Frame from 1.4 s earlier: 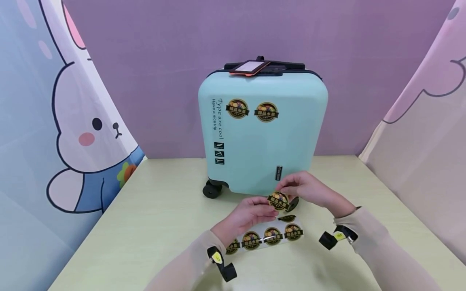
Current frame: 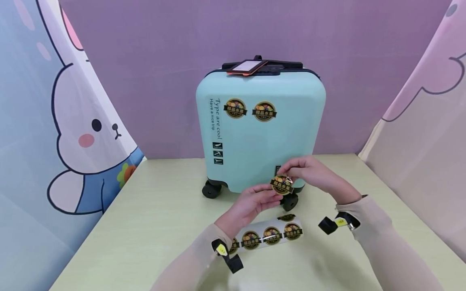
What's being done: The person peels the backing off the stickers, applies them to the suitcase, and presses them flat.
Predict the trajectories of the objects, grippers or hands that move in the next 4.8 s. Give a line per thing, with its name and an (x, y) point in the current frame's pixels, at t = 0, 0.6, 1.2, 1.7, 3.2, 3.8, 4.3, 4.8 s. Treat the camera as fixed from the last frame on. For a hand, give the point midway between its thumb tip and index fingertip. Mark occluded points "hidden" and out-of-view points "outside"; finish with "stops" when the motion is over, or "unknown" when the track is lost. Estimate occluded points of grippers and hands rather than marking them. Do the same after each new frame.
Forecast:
round black and gold sticker: (282, 185) (283, 173) (282, 163) (282, 155) (293, 127) (295, 119) (295, 116) (294, 115)
left hand: (276, 191) (274, 180) (273, 170) (274, 162) (285, 134) (287, 127) stops
right hand: (282, 172) (283, 160) (283, 149) (283, 142) (295, 114) (295, 107) (297, 105) (300, 109)

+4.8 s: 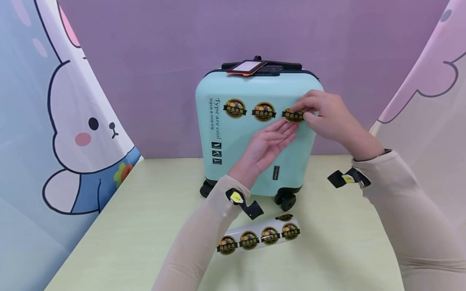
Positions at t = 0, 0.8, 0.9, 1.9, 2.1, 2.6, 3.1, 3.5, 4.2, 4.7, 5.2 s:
right hand: (299, 110) (302, 111) (302, 111) (301, 113) (304, 114) (310, 108) (302, 111) (302, 108) (287, 111) (286, 122) (301, 115)

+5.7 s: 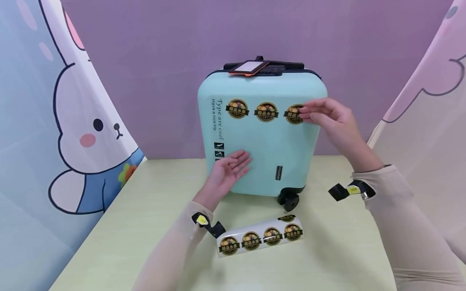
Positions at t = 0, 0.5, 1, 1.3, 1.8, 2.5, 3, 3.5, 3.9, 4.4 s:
left hand: (240, 155) (234, 172) (227, 186) (224, 194) (213, 210) (206, 231) (211, 237) (213, 239) (216, 239) (223, 239)
right hand: (306, 109) (305, 113) (294, 139) (286, 156) (268, 184) (253, 212) (244, 230) (239, 238) (238, 242) (236, 246)

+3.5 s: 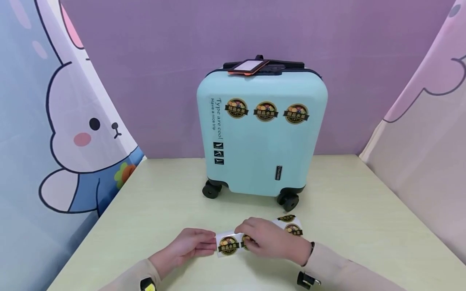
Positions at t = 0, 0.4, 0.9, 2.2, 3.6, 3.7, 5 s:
round black and gold sticker: (229, 246) (229, 245) (235, 250) (243, 231) (247, 223) (247, 223) (248, 227)
white sticker backing strip: (261, 237) (261, 236) (267, 239) (272, 226) (274, 218) (274, 218) (274, 226)
left hand: (212, 238) (215, 239) (222, 239) (231, 215) (235, 209) stops
right hand: (238, 237) (237, 241) (235, 246) (238, 228) (241, 222) (242, 223) (248, 221)

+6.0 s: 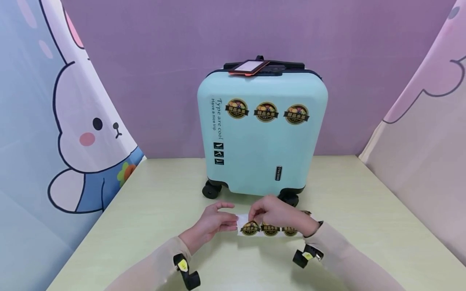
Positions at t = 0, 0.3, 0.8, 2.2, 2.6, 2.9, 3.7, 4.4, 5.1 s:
round black and gold sticker: (250, 229) (252, 230) (257, 233) (264, 215) (265, 206) (264, 198) (258, 184) (253, 179) (248, 168)
left hand: (234, 212) (234, 212) (231, 212) (223, 213) (223, 205) (231, 201) (246, 191) (247, 188) (243, 177)
right hand: (252, 222) (253, 223) (259, 224) (264, 207) (265, 197) (266, 189) (261, 175) (254, 170) (255, 157)

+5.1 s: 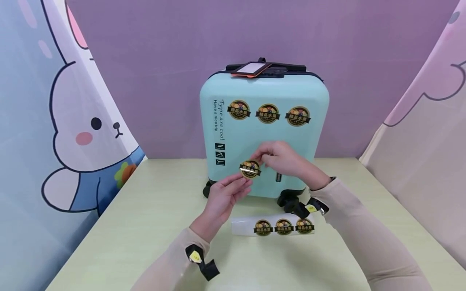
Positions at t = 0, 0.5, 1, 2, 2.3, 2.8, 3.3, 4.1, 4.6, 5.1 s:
round black and gold sticker: (250, 169) (247, 163) (242, 154) (240, 141) (240, 139) (241, 136) stops
left hand: (244, 178) (240, 172) (236, 164) (234, 150) (235, 148) (236, 147) (235, 146) (234, 147) stops
right hand: (256, 158) (253, 152) (250, 145) (242, 136) (244, 134) (244, 133) (244, 131) (245, 133) (245, 137) (246, 139)

